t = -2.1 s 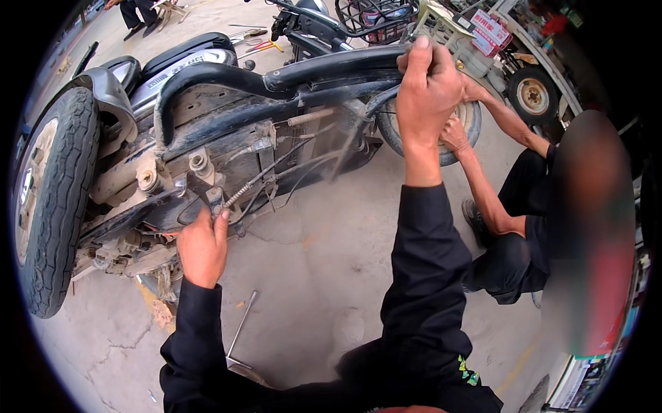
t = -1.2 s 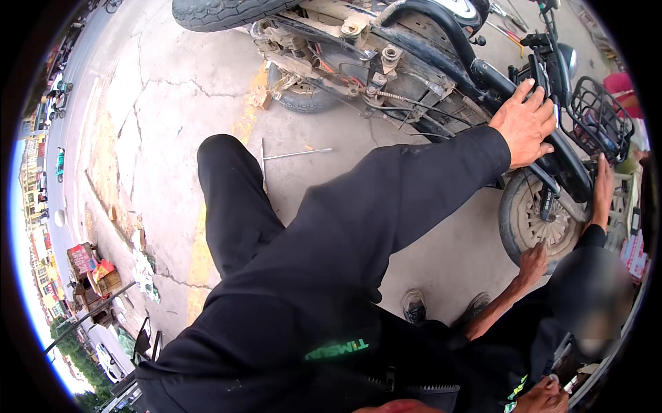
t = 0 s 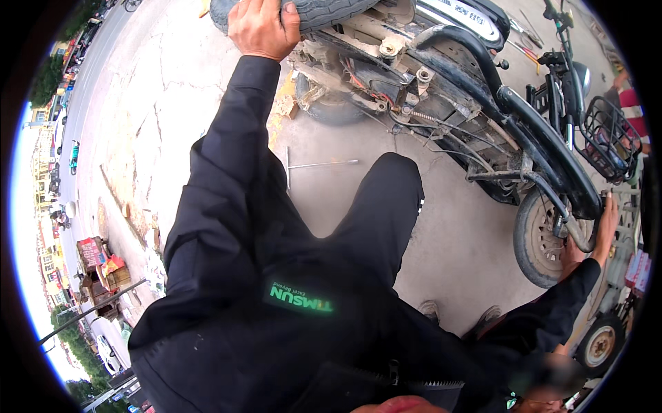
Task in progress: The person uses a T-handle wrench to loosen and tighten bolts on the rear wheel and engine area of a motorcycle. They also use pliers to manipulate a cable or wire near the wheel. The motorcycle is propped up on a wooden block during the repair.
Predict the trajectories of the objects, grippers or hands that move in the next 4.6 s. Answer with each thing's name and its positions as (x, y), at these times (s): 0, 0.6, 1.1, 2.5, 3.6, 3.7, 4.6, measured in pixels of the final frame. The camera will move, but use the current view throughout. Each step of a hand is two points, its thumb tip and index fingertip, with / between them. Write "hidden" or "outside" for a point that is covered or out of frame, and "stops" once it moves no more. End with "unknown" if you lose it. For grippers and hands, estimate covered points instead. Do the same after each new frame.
steel T-handle socket wrench: (320, 164) (320, 164) (320, 164) (320, 164) (317, 106) (318, 103) (326, 102)
left hand: (298, 5)/outside outside outside/(198, 1) (224, 8)/outside (292, 123)/(294, 107) (292, 119)/(292, 104) (280, 100)/(291, 92)
right hand: (610, 196)/(606, 192) (616, 172)/(607, 165) (614, 180)/(614, 175) (567, 196)/(564, 186) (340, 101)/(331, 105) (350, 98)/(338, 100) (373, 96)/(354, 95)

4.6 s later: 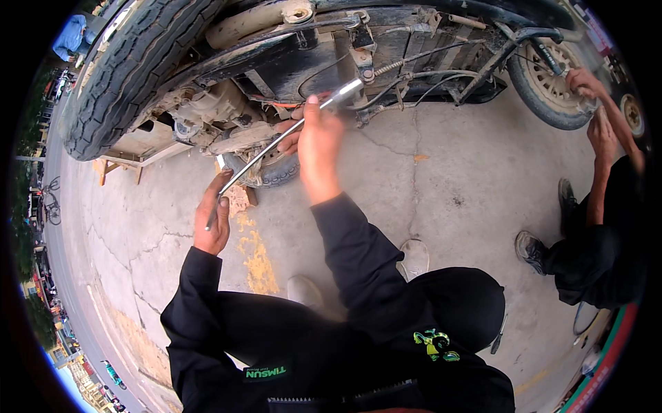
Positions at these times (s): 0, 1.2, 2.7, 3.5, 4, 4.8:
steel T-handle socket wrench: (277, 140) (279, 140) (275, 126) (275, 131) (275, 130) (268, 135)
left hand: (224, 194)/(229, 176) (228, 187)/(220, 167) (212, 179)/(224, 185) (220, 179)/(209, 159) (209, 181)/(203, 162) (199, 170)/(213, 187)
right hand: (317, 96)/(295, 116) (334, 87)/(314, 103) (328, 83)/(301, 102) (326, 84)/(301, 103) (328, 83)/(304, 100) (272, 114)/(258, 127)

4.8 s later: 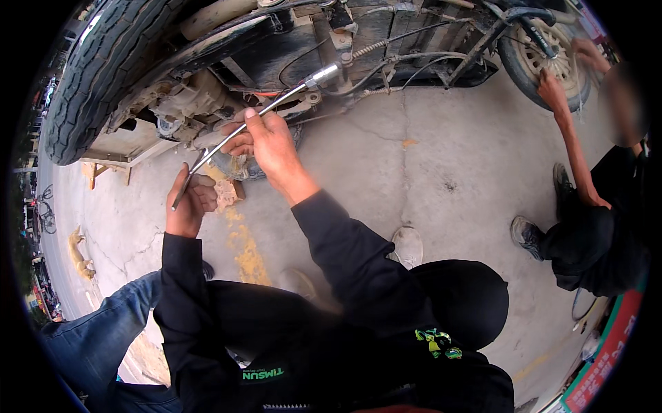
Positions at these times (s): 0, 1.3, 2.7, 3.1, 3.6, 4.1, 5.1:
steel T-handle socket wrench: (248, 124) (259, 118) (239, 126) (214, 152) (190, 171) (183, 176) (229, 129)
left hand: (183, 165)/(198, 181) (192, 174)/(190, 160) (186, 172)/(197, 167) (201, 157)/(224, 163) (197, 153)/(225, 168) (197, 163)/(212, 164) (200, 166)/(208, 172)
right hand: (252, 102)/(239, 117) (266, 98)/(247, 118) (273, 89)/(252, 110) (284, 83)/(267, 101) (292, 75)/(278, 90) (296, 69)/(279, 86) (285, 77)/(263, 95)

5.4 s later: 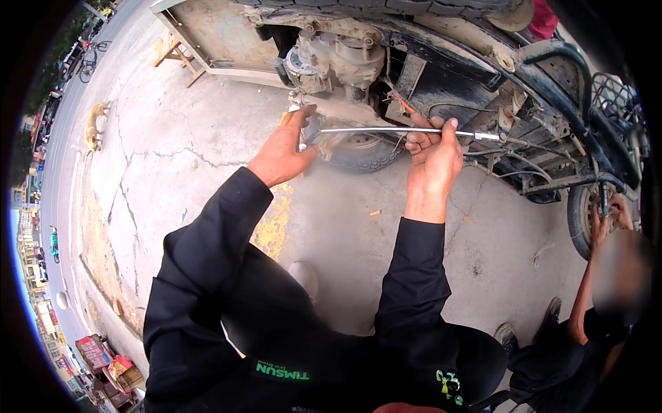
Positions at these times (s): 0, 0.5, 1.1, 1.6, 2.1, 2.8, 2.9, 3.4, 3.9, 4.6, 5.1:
steel T-handle socket wrench: (401, 129) (401, 129) (421, 130) (423, 130) (392, 146) (410, 186) (413, 194) (423, 220) hidden hidden (339, 228)
left hand: (318, 136)/(314, 122) (319, 139)/(309, 112) (307, 116)/(314, 146) (309, 111)/(318, 140) (306, 135)/(298, 133) (484, 127)/(474, 137) (483, 129)/(472, 139) (477, 121)/(475, 147) (477, 120)/(476, 145) (480, 145)/(463, 167) (279, 175)/(262, 172)
right hand: (454, 123)/(432, 122) (456, 125)/(435, 126) (451, 120)/(426, 118) (450, 117)/(423, 116) (415, 132)/(388, 136) (456, 176)/(437, 178) (518, 157)/(495, 151) (526, 134)/(510, 134) (528, 136)/(513, 133) (529, 135)/(514, 133) (343, 209)/(345, 223)

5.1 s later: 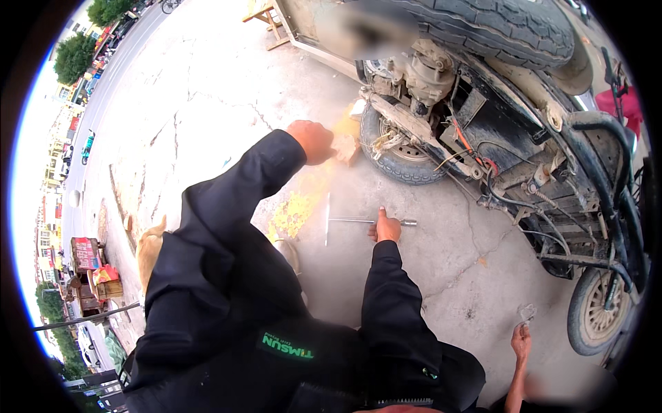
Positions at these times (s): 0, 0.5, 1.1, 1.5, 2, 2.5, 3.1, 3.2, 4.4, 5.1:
steel T-handle socket wrench: (368, 221) (381, 180) (341, 82) (439, 132) (502, 208) (446, 251) (437, 178) (420, 161) outside outside
left hand: (332, 154)/(319, 146) (369, 178)/(364, 169) (379, 15)/outside (371, 34)/(377, 25) (354, 21)/(358, 8) (371, 9)/(377, 4) (310, 2)/(318, 12) (322, 33)/(328, 34) (265, 5)/(286, 6) (268, 3)/outside
right hand: (379, 208)/(376, 222) (386, 196)/(390, 206) (404, 119)/(421, 129) (453, 183)/(461, 191) (503, 223)/(493, 228) (467, 244)/(462, 260) (506, 170)/(505, 179) (486, 171)/(477, 170) outside/(328, 1) outside

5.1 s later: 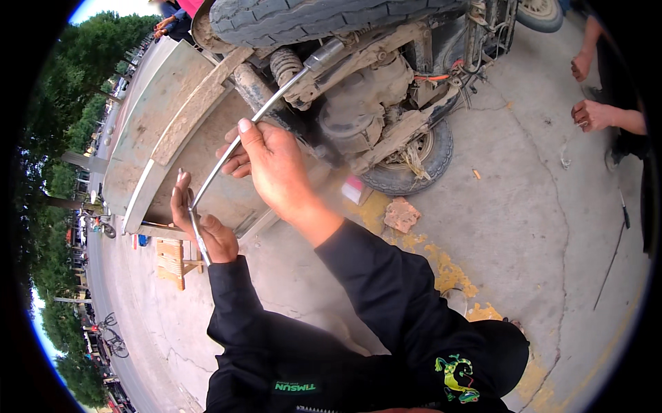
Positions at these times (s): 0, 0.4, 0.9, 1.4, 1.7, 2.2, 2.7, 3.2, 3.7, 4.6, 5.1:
steel T-handle socket wrench: (246, 128) (255, 133) (248, 127) (243, 122) (241, 125) (249, 128) (251, 129) (240, 144) (250, 138) (245, 142) (246, 132)
left hand: (203, 219)/(185, 182) (186, 184)/(217, 196) (173, 200)/(205, 188) (170, 205)/(205, 209) (173, 210)/(193, 194) (181, 198)/(215, 215) (181, 201)/(207, 202) (172, 203)/(207, 229) (176, 201)/(209, 208) (187, 214)/(187, 199) (182, 211)/(207, 208)
right hand: (246, 120)/(231, 146) (255, 115)/(243, 144) (248, 110)/(234, 141) (250, 98)/(233, 132) (252, 96)/(234, 132) (260, 94)/(247, 123) (242, 113)/(233, 139) (243, 107)/(234, 137) (264, 93)/(250, 125) (242, 117)/(232, 149) (246, 109)/(235, 140)

